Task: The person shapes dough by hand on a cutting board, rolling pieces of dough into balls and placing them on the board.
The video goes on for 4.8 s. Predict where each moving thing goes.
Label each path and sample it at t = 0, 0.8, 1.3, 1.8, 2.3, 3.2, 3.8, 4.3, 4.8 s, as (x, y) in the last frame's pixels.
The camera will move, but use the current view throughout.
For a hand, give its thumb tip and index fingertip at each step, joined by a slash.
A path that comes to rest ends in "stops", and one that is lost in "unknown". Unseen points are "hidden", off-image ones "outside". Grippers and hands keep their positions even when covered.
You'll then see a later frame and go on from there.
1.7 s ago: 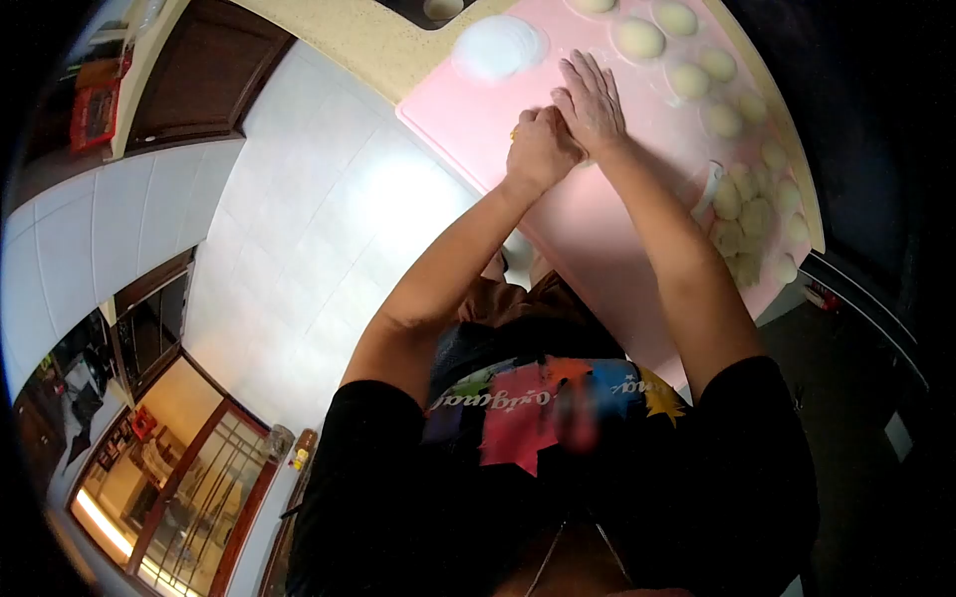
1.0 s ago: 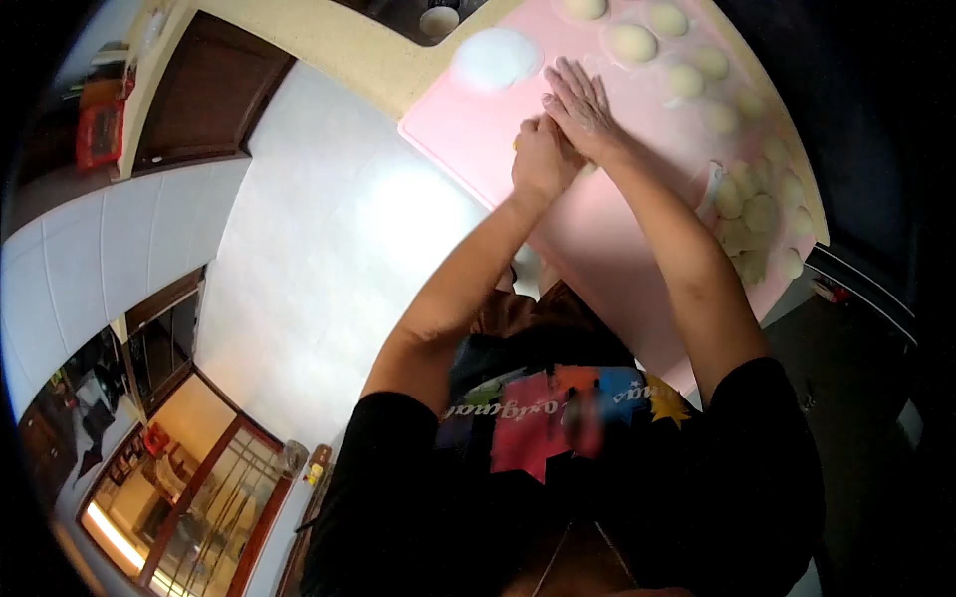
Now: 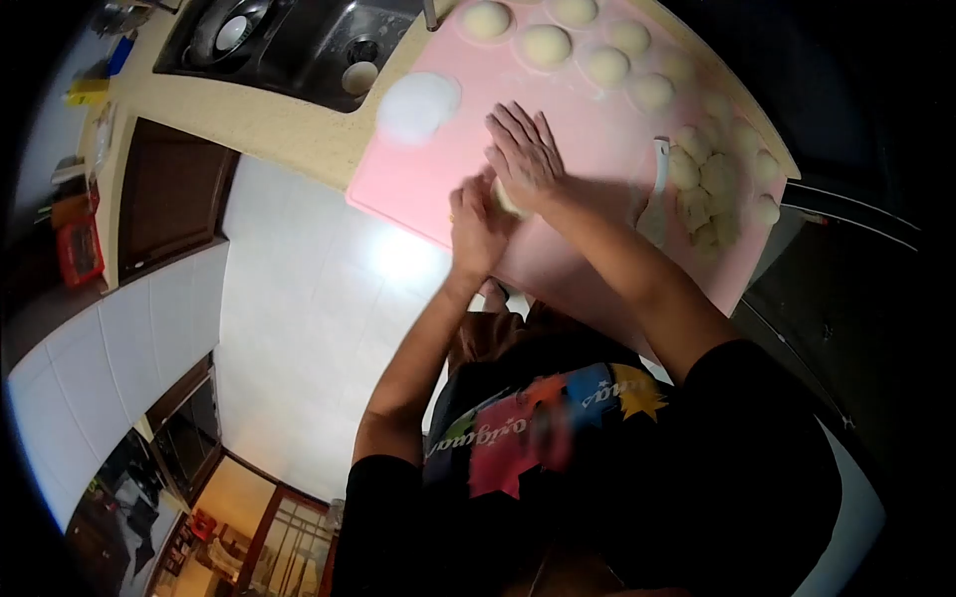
piece of pale dough: (508, 196) (490, 164) (480, 160) (529, 198) (534, 181) (531, 193) (531, 186) (530, 199) (535, 207)
left hand: (520, 217)/(491, 176) (502, 184)/(475, 147) (490, 179)/(467, 143) (538, 217)/(523, 184) (535, 203)/(516, 167) (548, 212)/(516, 165) (532, 199)/(514, 161) (539, 222)/(514, 186) (547, 228)/(523, 188)
right hand: (490, 151)/(494, 118) (614, 251)/(630, 225) (545, 190)/(569, 161) (534, 151)/(526, 148) (509, 139)/(503, 135) (518, 135)/(520, 124) (521, 133)/(521, 119) (524, 146)/(528, 130) (526, 162)/(535, 146)

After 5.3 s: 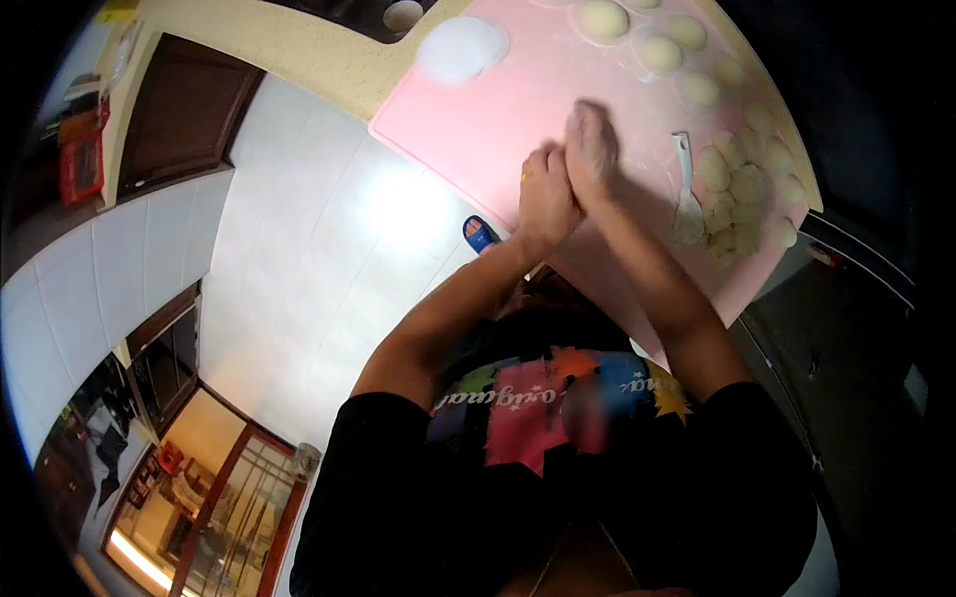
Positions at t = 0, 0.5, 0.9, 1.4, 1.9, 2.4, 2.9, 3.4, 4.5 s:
piece of pale dough: (572, 158) (573, 142) (563, 147) (562, 167) (565, 170) (566, 155) (569, 142) (560, 141) (549, 161)
left hand: (579, 194)/(558, 151) (578, 157)/(557, 122) (564, 166)/(547, 122) (567, 194)/(549, 145) (572, 205)/(558, 160) (571, 184)/(552, 140) (571, 154)/(549, 111) (555, 156)/(541, 114) (551, 185)/(536, 137)
right hand: (568, 123)/(572, 108) (548, 89)/(545, 64) (559, 92)/(562, 61) (559, 122)/(567, 90) (570, 137)/(579, 110) (553, 104)/(558, 76) (536, 81)/(533, 57) (542, 93)/(541, 61) (545, 114)/(548, 84)

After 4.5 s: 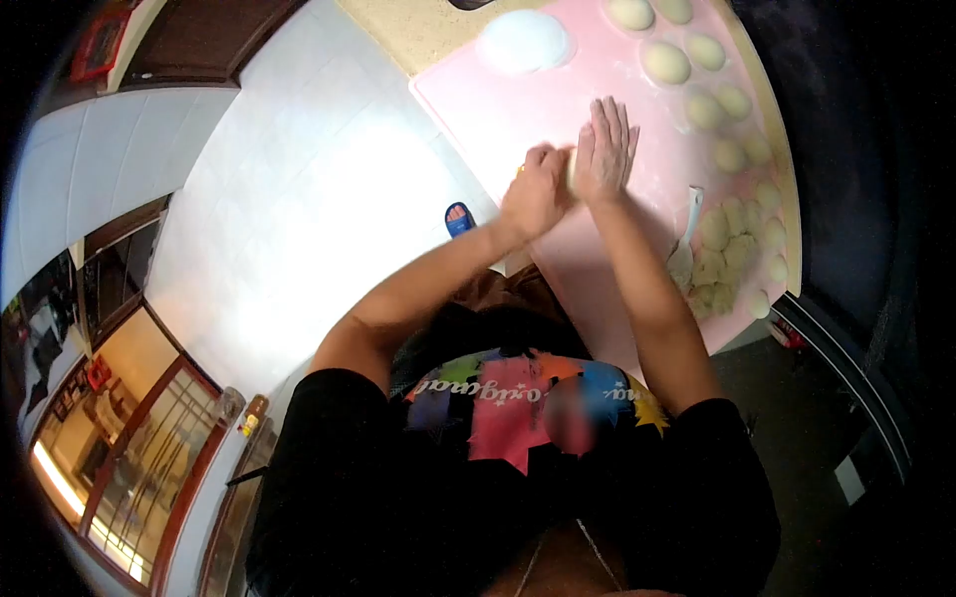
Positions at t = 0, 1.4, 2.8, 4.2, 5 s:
piece of pale dough: (572, 173) (585, 157) (586, 177) (575, 187) (601, 149)
left hand: (568, 196)/(569, 146) (578, 161)/(572, 118) (585, 211)/(578, 151) (570, 215)/(566, 151) (611, 163)/(588, 97)
right hand: (584, 128)/(595, 102) (577, 96)/(589, 65) (589, 131)/(591, 98) (583, 143)/(597, 112) (598, 101)/(611, 73)

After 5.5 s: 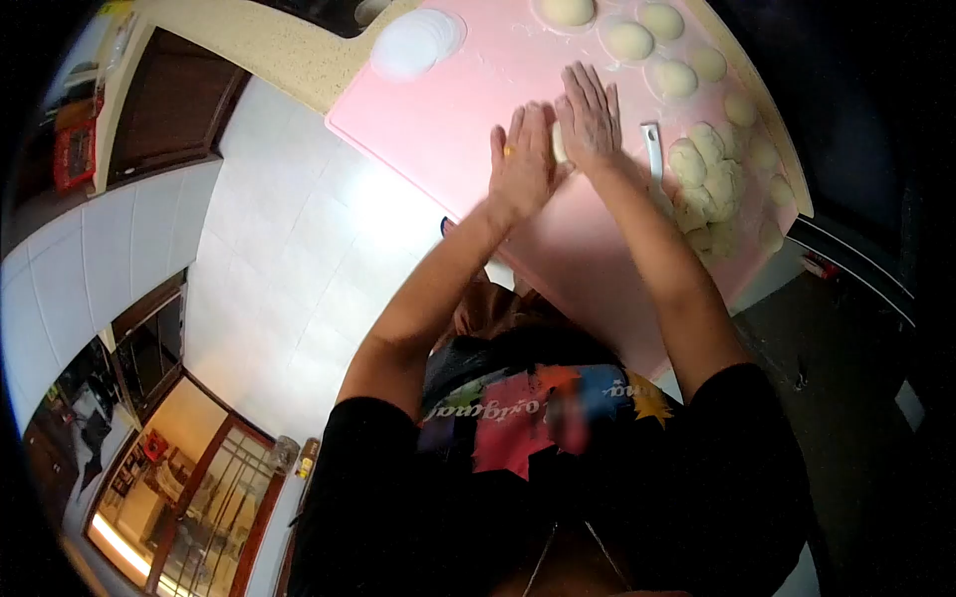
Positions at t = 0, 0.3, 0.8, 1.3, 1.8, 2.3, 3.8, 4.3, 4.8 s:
piece of pale dough: (560, 146) (565, 156) (574, 139) (570, 139) (571, 157) (561, 192) (569, 160) (566, 166) (559, 167)
left hand: (570, 166)/(542, 103) (577, 191)/(553, 125) (580, 166)/(551, 97) (577, 155)/(548, 83) (583, 182)/(551, 113) (567, 224)/(553, 158) (574, 187)/(553, 122) (569, 183)/(548, 115) (563, 186)/(539, 122)
right hand: (558, 98)/(566, 69) (562, 99)/(562, 71) (554, 91)/(557, 58) (564, 86)/(570, 59) (571, 104)/(583, 75) (567, 134)/(579, 104) (575, 94)/(555, 78) (551, 112)/(554, 82) (549, 107)/(548, 80)

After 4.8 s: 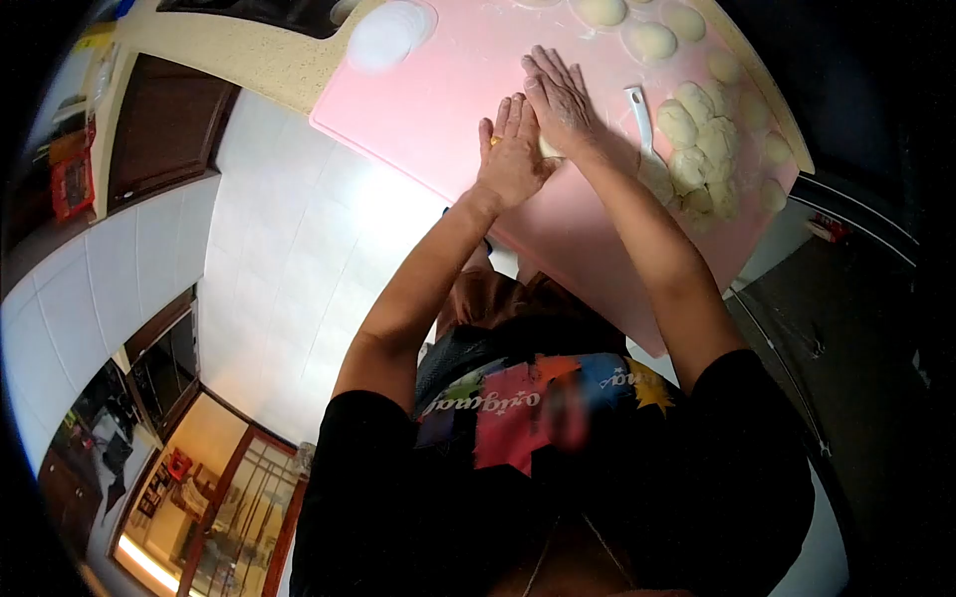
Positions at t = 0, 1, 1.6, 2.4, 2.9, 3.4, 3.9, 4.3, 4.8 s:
piece of pale dough: (548, 146) (525, 148) (525, 148) (588, 125) hidden hidden hidden hidden hidden
left hand: (554, 164)/(522, 102) (436, 115)/(413, 95) (437, 116)/(417, 98) (443, 121)/(429, 102) (473, 182)/(463, 162) (441, 116)/(429, 97) (402, 100)/(392, 87) stops
right hand: (531, 85)/(527, 58) (604, 160)/(612, 151) (531, 175)/(547, 129) (568, 126)/(584, 79) (558, 197)/(554, 150) (498, 195)/(498, 143) (447, 134)/(441, 87) (455, 133)/(438, 84) (396, 71)/(378, 30)

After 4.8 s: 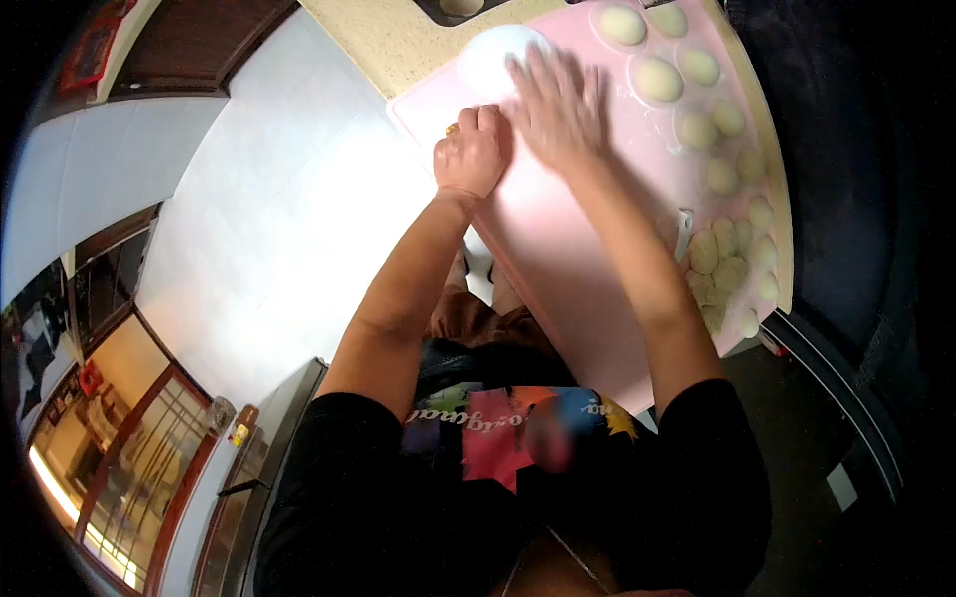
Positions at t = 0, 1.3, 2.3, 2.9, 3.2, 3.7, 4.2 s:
piece of pale dough: hidden (607, 175) (577, 176) (560, 170) (568, 166) (568, 184) (563, 189)
left hand: (496, 132)/(494, 114) (480, 123)/(473, 103) (477, 130)/(477, 110) (477, 126)/(473, 116) (526, 168)/(510, 144) (565, 159)/(553, 122) (552, 146)/(541, 111)
right hand: (513, 104)/(518, 58) (652, 173)/(613, 150) (552, 178)/(565, 141) (540, 173)/(552, 139) (626, 128)/(603, 103) (587, 179)/(586, 142) (587, 219)/(589, 186)

